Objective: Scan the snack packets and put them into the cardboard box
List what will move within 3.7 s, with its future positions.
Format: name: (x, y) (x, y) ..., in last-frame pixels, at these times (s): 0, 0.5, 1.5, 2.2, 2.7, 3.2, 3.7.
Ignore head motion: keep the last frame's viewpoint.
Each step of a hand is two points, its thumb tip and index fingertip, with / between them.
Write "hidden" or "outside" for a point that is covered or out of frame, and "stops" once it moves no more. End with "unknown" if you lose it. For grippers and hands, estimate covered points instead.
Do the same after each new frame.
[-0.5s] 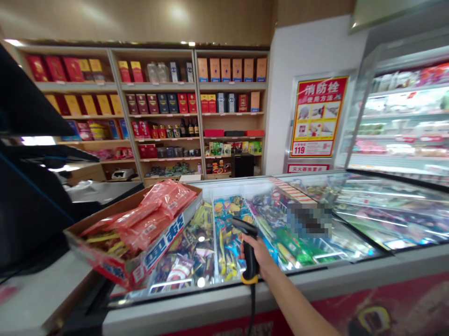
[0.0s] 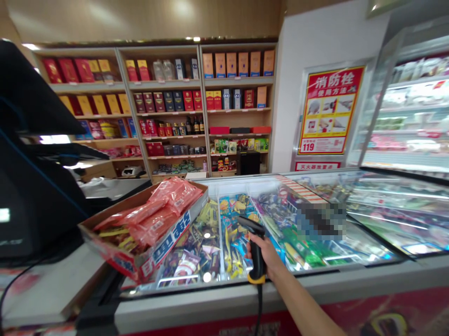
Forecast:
black and yellow barcode scanner: (255, 245) (243, 216) (235, 215) (236, 222) stops
pink snack packet: (184, 194) (184, 194) hidden (213, 214) (215, 216) (216, 215) (212, 212)
right hand: (245, 233)/(247, 237) (236, 208)/(237, 213) (229, 209)/(230, 213) (227, 220)/(231, 223) (230, 223)/(236, 226) (229, 222)/(233, 225) (228, 222)/(233, 224)

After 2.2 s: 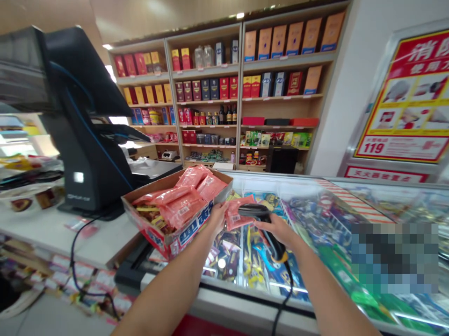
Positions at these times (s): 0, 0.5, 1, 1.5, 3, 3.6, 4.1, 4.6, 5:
black and yellow barcode scanner: (264, 227) (270, 230) (268, 230) (267, 229) (313, 211) (301, 217) stops
pink snack packet: (239, 213) (240, 216) (241, 214) (238, 212) hidden (284, 203) stops
pink snack packet: hidden hidden hidden hidden (201, 176) (201, 176) (203, 178) (219, 161) (262, 207)
right hand: (253, 222)/(258, 227) (256, 226)/(263, 231) (255, 225)/(259, 229) (254, 225)/(259, 229) (304, 203)/(305, 213) (292, 211)/(294, 222) (292, 211)/(294, 220) (293, 211)/(294, 219) (294, 214)/(290, 216)

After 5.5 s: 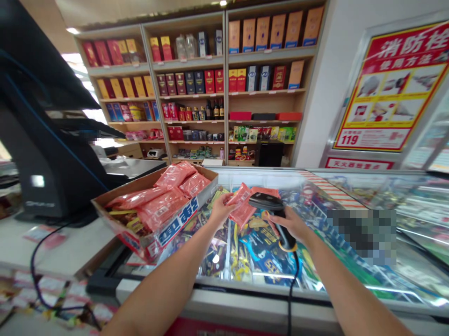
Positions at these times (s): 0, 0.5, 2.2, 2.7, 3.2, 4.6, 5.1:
black and yellow barcode scanner: (276, 216) (283, 212) (291, 202) (265, 200) (264, 209) (270, 206) (281, 199)
pink snack packet: (241, 204) (247, 209) (269, 197) stops
pink snack packet: (195, 184) (195, 184) (195, 184) (195, 183) hidden (225, 199) (248, 195)
left hand: (239, 206)/(235, 195) (242, 207)/(240, 201) (241, 184)/(236, 188) (195, 192)/(193, 185) unknown
right hand: (266, 216)/(268, 219) (273, 206)/(274, 211) (284, 197)/(284, 203) (259, 194)/(258, 197) (259, 204)/(256, 205) (263, 200)/(265, 205) (275, 194)/(275, 201)

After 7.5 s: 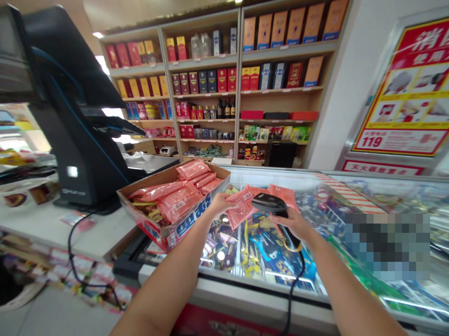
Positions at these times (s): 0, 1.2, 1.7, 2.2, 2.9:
black and yellow barcode scanner: (278, 215) (302, 198) (294, 200) (293, 200) (283, 211)
pink snack packet: (240, 207) (260, 193) (260, 193) (260, 193) hidden
pink snack packet: (193, 169) (193, 169) (196, 168) (213, 181) (245, 204)
left hand: (240, 207)/(238, 203) (243, 178)/(238, 176) (192, 172)/(183, 167) unknown
right hand: (268, 217)/(267, 220) (295, 194)/(293, 204) (285, 198)/(285, 208) (285, 198)/(285, 209) (274, 209)/(274, 214)

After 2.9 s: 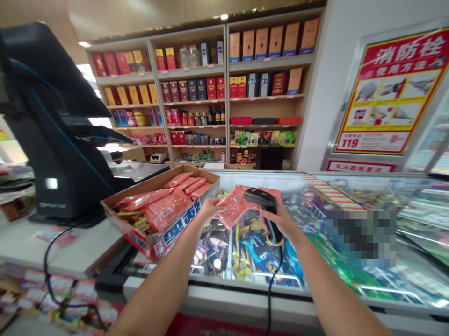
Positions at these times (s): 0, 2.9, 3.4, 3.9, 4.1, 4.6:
black and yellow barcode scanner: (267, 211) (283, 199) (280, 199) (279, 200) (272, 204) (260, 217)
pink snack packet: (233, 207) (246, 195) stops
pink snack packet: (144, 199) (140, 200) (143, 202) (171, 173) (208, 184) (223, 201)
left hand: (231, 208)/(226, 206) (157, 198)/(152, 194) (149, 202)/(154, 197) (179, 173)/(173, 173) (210, 181)/(206, 180) (223, 198)/(221, 193)
right hand: (259, 210)/(260, 214) (276, 196)/(276, 206) (273, 197)/(272, 208) (272, 197)/(272, 208) (263, 203)/(265, 209) (254, 226)/(254, 221)

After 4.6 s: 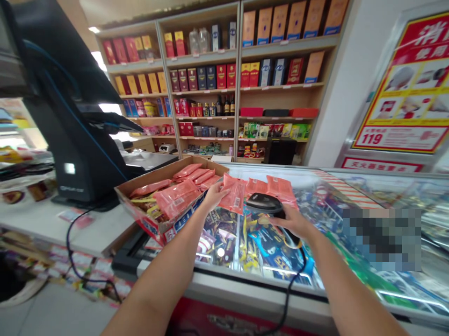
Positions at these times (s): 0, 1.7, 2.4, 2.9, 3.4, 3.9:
black and yellow barcode scanner: (272, 213) (295, 195) (290, 184) (270, 194) (267, 194) (272, 188)
pink snack packet: (234, 194) hidden (261, 182) (261, 182) (261, 182) hidden
pink snack packet: (187, 171) (187, 171) (187, 171) (204, 176) (222, 182) (244, 189)
right hand: (266, 222)/(266, 216) (294, 184)/(292, 192) (290, 175)/(286, 183) (265, 187)/(265, 201) (261, 191)/(262, 203) (263, 187)/(265, 191)

